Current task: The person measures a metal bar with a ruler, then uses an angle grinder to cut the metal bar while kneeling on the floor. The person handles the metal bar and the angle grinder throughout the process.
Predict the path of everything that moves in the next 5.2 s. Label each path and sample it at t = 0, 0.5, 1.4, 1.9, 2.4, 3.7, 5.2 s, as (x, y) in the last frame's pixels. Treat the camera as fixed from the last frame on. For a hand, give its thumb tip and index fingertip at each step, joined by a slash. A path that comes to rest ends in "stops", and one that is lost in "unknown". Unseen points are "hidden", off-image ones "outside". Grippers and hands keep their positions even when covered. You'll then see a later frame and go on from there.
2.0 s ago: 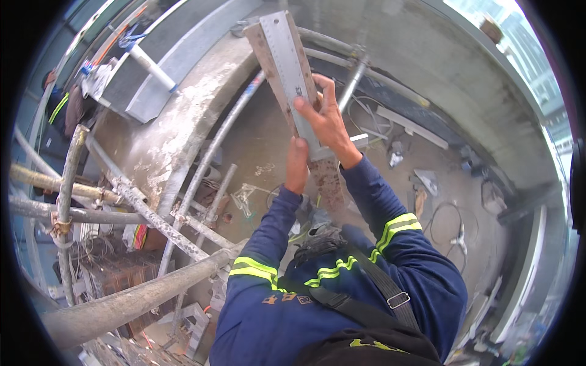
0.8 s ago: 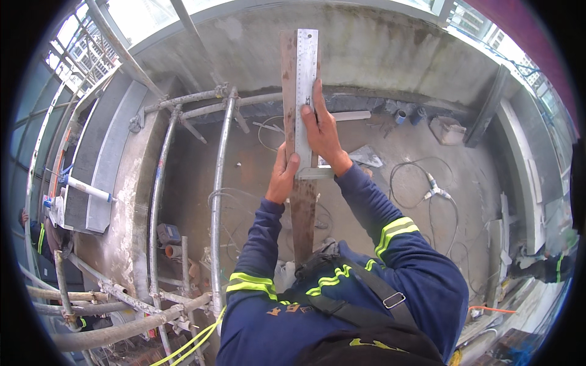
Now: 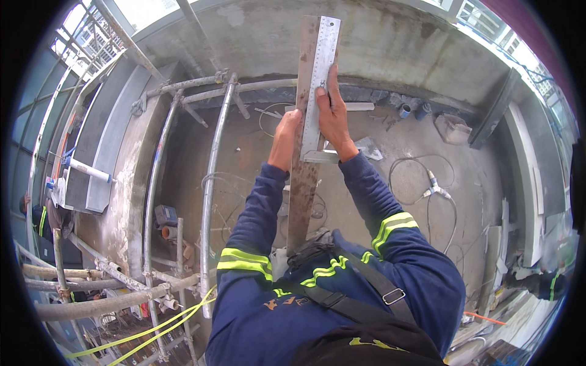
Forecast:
long rusty metal bar: (300, 146) (309, 146) (321, 152) (338, 163) (279, 105) (319, 167) (355, 175)
L-shaped metal square ruler: (319, 87) (326, 86) (340, 89) (344, 136) (429, 194) (395, 216) (395, 216)
left hand: (295, 112)/(306, 112) (311, 91)/(316, 99) (325, 103)/(329, 106) (336, 103)/(336, 105) (261, 83)/(270, 79) (326, 156)/(323, 159) (367, 170)/(362, 169)
right hand: (320, 90)/(336, 64) (328, 89)/(342, 67) (345, 89)/(359, 68) (343, 85)/(377, 62) (427, 187)/(440, 182) (373, 191)/(381, 181) (394, 221)/(401, 223)

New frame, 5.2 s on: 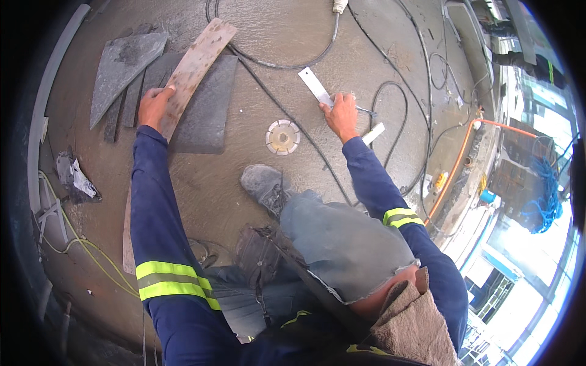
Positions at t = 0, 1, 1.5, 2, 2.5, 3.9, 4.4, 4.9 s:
long rusty metal bar: (168, 119) (158, 155) (159, 152) (163, 150) (161, 139) (161, 139) (161, 139) (161, 134)
gray angle grinder: (173, 296) (173, 296) (173, 296) (173, 296) (173, 296) (150, 216) (227, 169) (355, 83)
left hand: (174, 85)/(169, 90) (186, 85)/(174, 91) (195, 100)/(171, 88) (203, 102)/(175, 83) (144, 233)/(131, 232) (120, 214)/(151, 174) (180, 154)/(199, 131) (151, 157)/(137, 156)
right hand: (323, 107)/(337, 97) (227, 103)/(201, 78) (224, 103)/(199, 78) (232, 97)/(204, 75) (336, 113)/(339, 92) (202, 240)/(185, 224) (258, 203)/(239, 181) (339, 103)/(343, 102)

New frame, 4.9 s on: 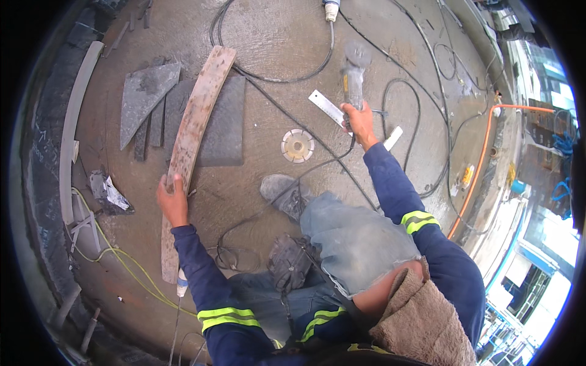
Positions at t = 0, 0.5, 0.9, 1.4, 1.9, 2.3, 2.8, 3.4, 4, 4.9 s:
gray angle grinder: (353, 84) (361, 88) (371, 92) (376, 99) (369, 92) (341, 101) (237, 140) (271, 102) (339, 83) (385, 64)
white and blue power plug: (182, 283) (182, 283) (182, 283) (186, 276) (191, 274) (198, 272) (199, 273) (197, 288) stops
three-way power splitter: (331, 7) (331, 7) (331, 7) (331, 7) (331, 7) (331, 7) (331, 7) (331, 7) (331, 7) outside
left hand: (177, 175)/(165, 176) (191, 193)/(171, 183) (192, 191)/(172, 183) (182, 278)/(171, 278) (196, 275)/(182, 274) (202, 272)/(191, 272) (204, 275)/(187, 273) (240, 164)/(222, 156) (339, 77)/(334, 86) (318, 56)/(310, 54)
right hand: (342, 106)/(348, 104) (353, 111)/(360, 108) (364, 112)/(364, 110) (366, 111)/(367, 115) (363, 115)/(360, 113) (337, 136)/(342, 128) (278, 160)/(271, 140) (301, 120)/(279, 130) (347, 104)/(340, 101) outside

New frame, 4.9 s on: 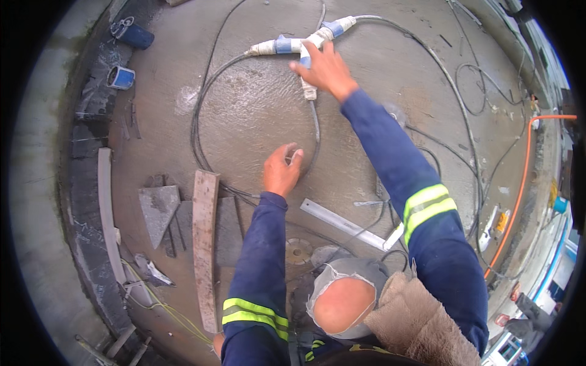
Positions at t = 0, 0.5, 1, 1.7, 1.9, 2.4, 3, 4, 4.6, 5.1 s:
gray angle grinder: (392, 124) (392, 124) (392, 124) (392, 124) (392, 124) (392, 124) (392, 124) (268, 233) (349, 176) (374, 159)
three-way power splitter: (309, 44) (308, 42) (314, 45) (305, 67) (317, 69) (312, 54) (303, 56) stops
left hand: (300, 153)/(293, 147) (291, 196)/(287, 191) (275, 213)/(271, 207) (245, 78)/(245, 82) (265, 65)/(262, 70) (285, 131)/(266, 125) (300, 225)/(298, 216) (237, 236)/(247, 222) (240, 232)/(249, 220) (201, 255)/(204, 250)
right hand: (292, 67)/(305, 46) (264, 49)/(273, 35) (274, 47)/(278, 37) (268, 81)/(270, 55) (295, 85)/(290, 54) (291, 69)/(294, 47) (374, 171)/(396, 160) (297, 276)/(284, 249) (350, 227)/(362, 207) (370, 204)/(386, 192)

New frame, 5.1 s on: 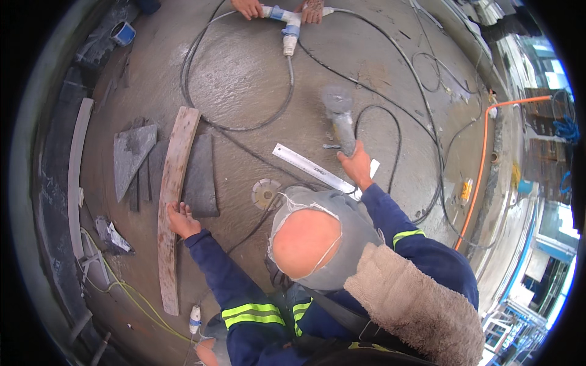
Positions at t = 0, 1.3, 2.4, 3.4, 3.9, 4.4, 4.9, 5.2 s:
long rusty metal bar: (169, 203) (168, 211) (163, 238) (163, 228) (168, 212) (174, 205) stops
gray angle grinder: (342, 124) (349, 137) (206, 182) (183, 181) (182, 183) (181, 188) (183, 184) (183, 189)
left hand: (167, 204)/(170, 202) (183, 198)/(171, 204) (181, 211)/(166, 208) outside (174, 219)/(149, 210) (184, 220)/(161, 205) stops
right hand: (339, 154)/(353, 146) (345, 170)/(349, 157) (221, 233)/(219, 200) (197, 210)/(195, 184) (197, 210)/(196, 184) (199, 213)/(198, 185) (198, 209)/(198, 183) (199, 215)/(198, 187)

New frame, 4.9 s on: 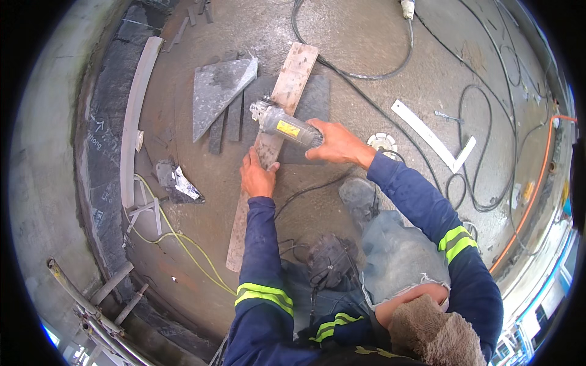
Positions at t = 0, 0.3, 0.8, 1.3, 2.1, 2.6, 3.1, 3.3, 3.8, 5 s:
long rusty metal bar: (266, 151) (266, 153) (275, 154) (296, 141) stops
gray angle grinder: (286, 126) (286, 132) (295, 141) (293, 139) (292, 138) (290, 139) (292, 139) (292, 139) (292, 140) (432, 105)
left hand: (276, 167)/(250, 148) (277, 166)/(251, 149) (282, 173)/(256, 153) (284, 140)/(297, 141) (284, 132)/(296, 133) (283, 132)/(291, 131) (283, 132)/(295, 133) (285, 132)/(296, 132) (284, 134)/(295, 133) (318, 163)/(321, 162)
right hand: (312, 154)/(310, 126) (312, 161)/(310, 130) (317, 169)/(318, 139) (315, 168)/(318, 138) (313, 166)/(317, 137) (311, 167)/(315, 137) (313, 166)/(317, 137) (314, 166)/(317, 137) (315, 167)/(317, 137) (416, 137)/(437, 127)

